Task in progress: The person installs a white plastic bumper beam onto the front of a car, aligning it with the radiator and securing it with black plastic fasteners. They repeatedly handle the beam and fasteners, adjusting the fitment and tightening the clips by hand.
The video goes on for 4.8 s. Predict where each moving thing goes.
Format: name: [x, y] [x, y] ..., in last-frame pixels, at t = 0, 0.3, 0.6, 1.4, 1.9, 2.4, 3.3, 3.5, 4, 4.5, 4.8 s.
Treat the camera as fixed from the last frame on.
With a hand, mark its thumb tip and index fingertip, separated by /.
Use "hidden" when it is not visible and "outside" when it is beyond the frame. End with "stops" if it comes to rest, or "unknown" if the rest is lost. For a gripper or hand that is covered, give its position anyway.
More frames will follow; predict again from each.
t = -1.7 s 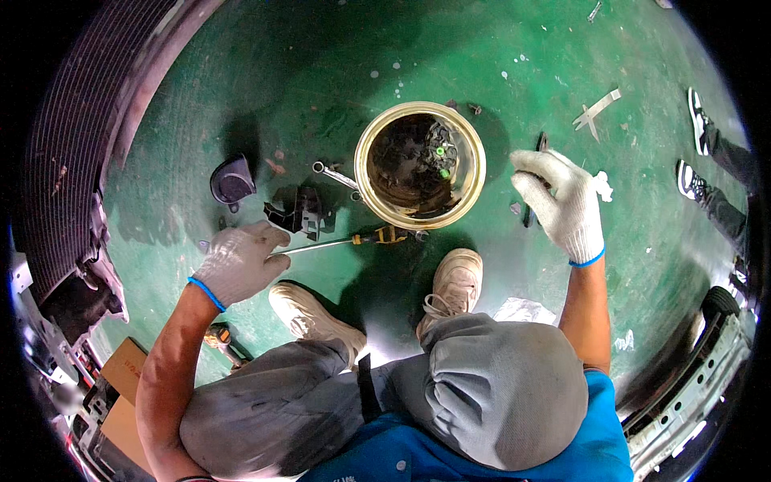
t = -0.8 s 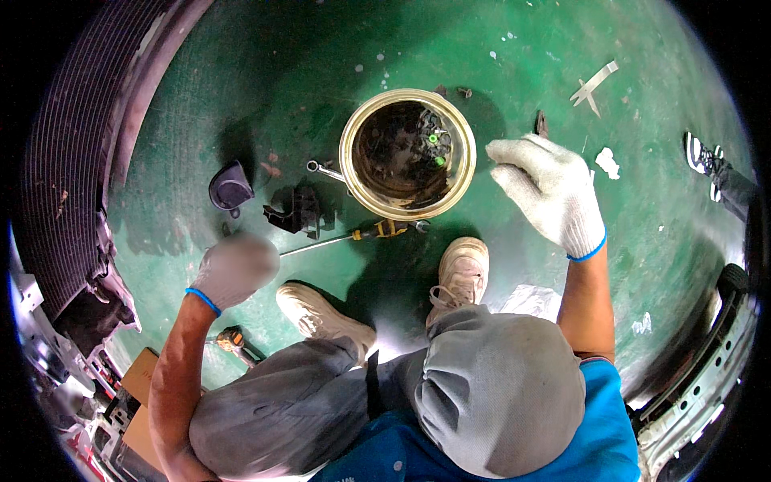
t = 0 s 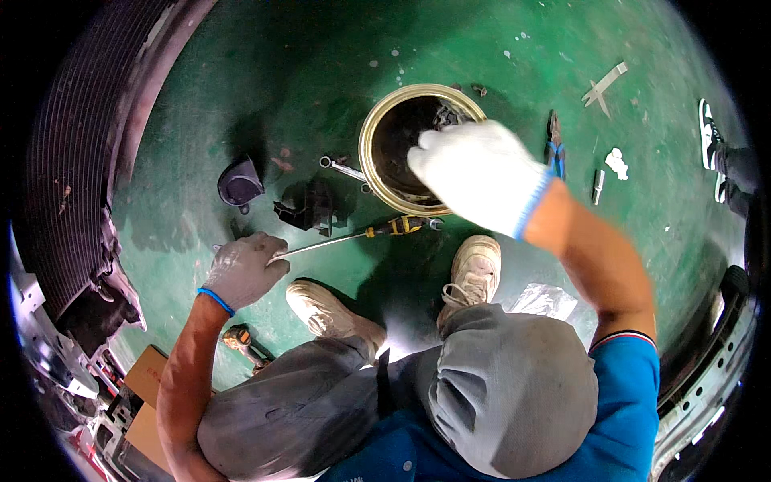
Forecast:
small silver bolt: hidden hidden hidden hidden [390, 200] [332, 193] [292, 159] [271, 161] [170, 153] [78, 187] hidden
left hand: [282, 265]/[279, 250] [287, 260]/[283, 244] [285, 255]/[282, 240] [287, 260]/[283, 243] [368, 223]/[371, 188] [308, 201]/[342, 172] [283, 169]/[302, 156] [268, 169]/[287, 156] [54, 195]/[71, 158] unknown
right hand: [447, 169]/[434, 157] [514, 169]/[494, 152] [410, 159]/[410, 157] [395, 155]/[395, 151] [409, 213]/[411, 191] [349, 222]/[330, 168] [307, 181]/[292, 153] [292, 182]/[264, 162] [202, 153]/[159, 132] [111, 170]/[51, 167] unknown

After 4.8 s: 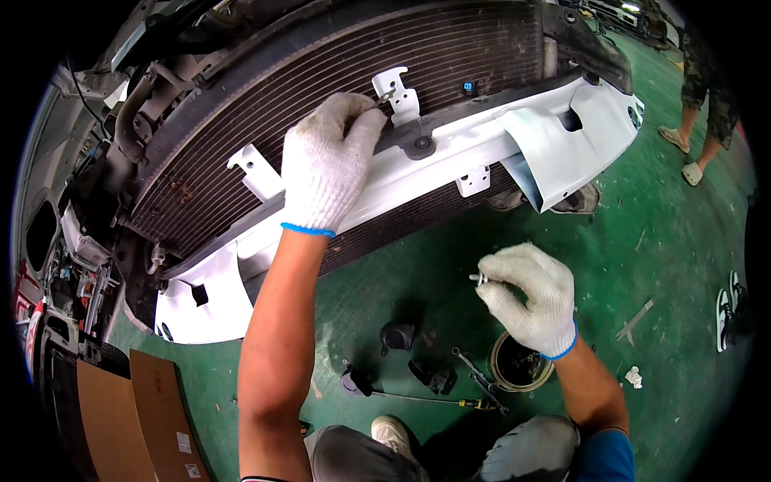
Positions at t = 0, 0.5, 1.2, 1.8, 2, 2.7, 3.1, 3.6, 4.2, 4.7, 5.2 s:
small silver bolt: [478, 278] [451, 185] [427, 116] [408, 107] [408, 108] [415, 106] stops
black cable with ring terminal: [378, 102] [394, 106] [398, 106] [403, 107] [402, 108] [409, 109] stops
left hand: [376, 117]/[366, 113] [388, 114]/[376, 116] [388, 114]/[384, 125] [391, 115]/[385, 126] [392, 117]/[385, 124] [391, 120]/[393, 125] stops
right hand: [487, 285]/[489, 270] [458, 195]/[462, 177] [434, 124]/[435, 111] [414, 111]/[418, 107] [413, 109]/[421, 109] [419, 111]/[423, 103] [416, 109]/[422, 100] [420, 111]/[429, 101] [416, 108]/[424, 99] stops

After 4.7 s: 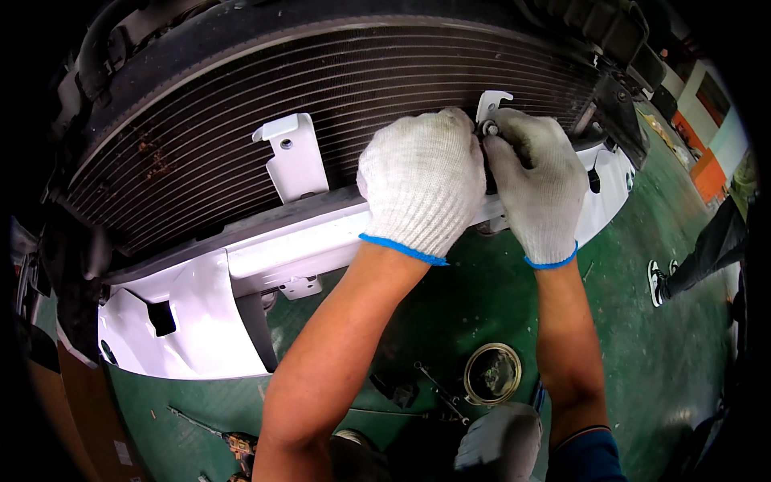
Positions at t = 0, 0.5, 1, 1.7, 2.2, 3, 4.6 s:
left hand: [465, 137]/[452, 140] [466, 137]/[452, 140] [467, 138]/[452, 142] [465, 138]/[452, 140] [463, 135]/[450, 136] [459, 138]/[444, 133] [446, 257]/[454, 214]
right hand: [496, 137]/[501, 121] [496, 138]/[498, 124] [495, 138]/[499, 127] [494, 134]/[498, 126] [490, 134]/[494, 127] [544, 221]/[552, 204] [464, 439]/[463, 431]

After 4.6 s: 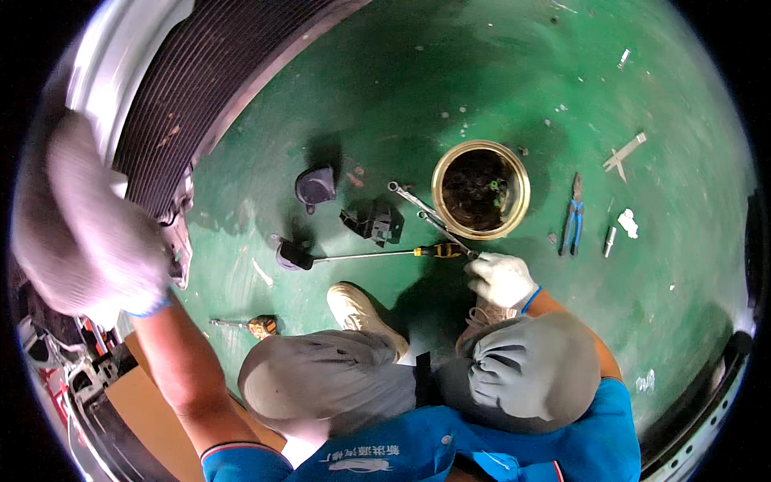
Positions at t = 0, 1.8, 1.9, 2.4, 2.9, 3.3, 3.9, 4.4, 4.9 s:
black snail car horn: [293, 254] [306, 250] [303, 251] [296, 250] [286, 264] [294, 262] [285, 258] [330, 211] [252, 245]
left hand: [78, 123]/[66, 82] [298, 252]/[284, 243] [293, 254]/[284, 243] [252, 283]/[279, 223] [253, 284]/[269, 243] [265, 281]/[277, 243] [251, 298]/[258, 224] [280, 296]/[251, 216] [211, 321]/[168, 234]
right hand: [473, 284]/[472, 272] [326, 202]/[328, 182] [327, 207]/[330, 186] [311, 244]/[312, 224] [364, 244]/[366, 226] [368, 247]/[371, 229] [314, 264]/[314, 235] [323, 234]/[316, 210] [244, 279]/[204, 218]

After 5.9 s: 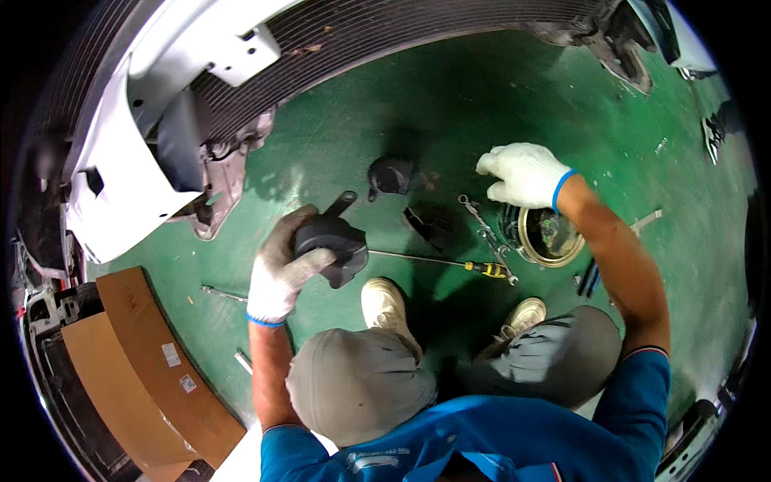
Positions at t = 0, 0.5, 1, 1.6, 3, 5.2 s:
black snail car horn: [330, 247] [352, 251] [215, 353] hidden hidden hidden
left hand: [332, 257]/[315, 215] [347, 250]/[345, 234] [224, 362]/[204, 315] unknown
right hand: [495, 190]/[489, 171] [422, 176]/[403, 151] [404, 159]/[389, 138] [433, 179]/[422, 161] [429, 187]/[417, 164] [470, 207]/[468, 204]

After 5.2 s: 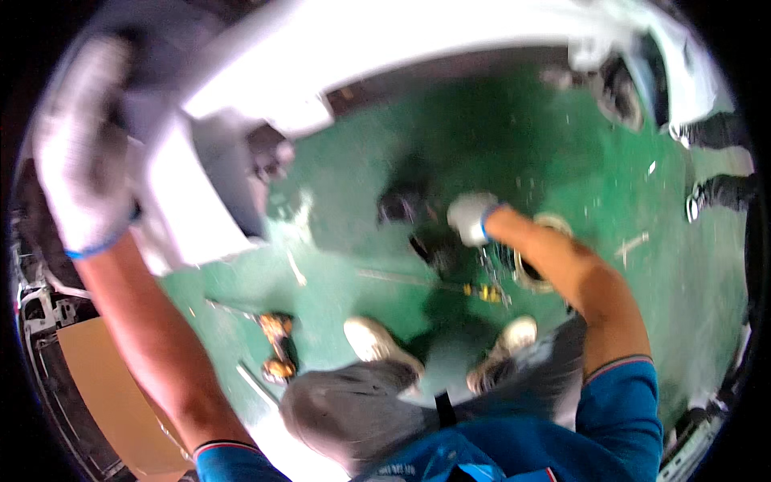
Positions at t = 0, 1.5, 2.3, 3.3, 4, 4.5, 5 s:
black snail car horn: hidden [182, 25] [210, 13] outside [204, 17] [212, 7] [216, 10]
right hand: [466, 230]/[464, 227] outside outside outside outside outside outside

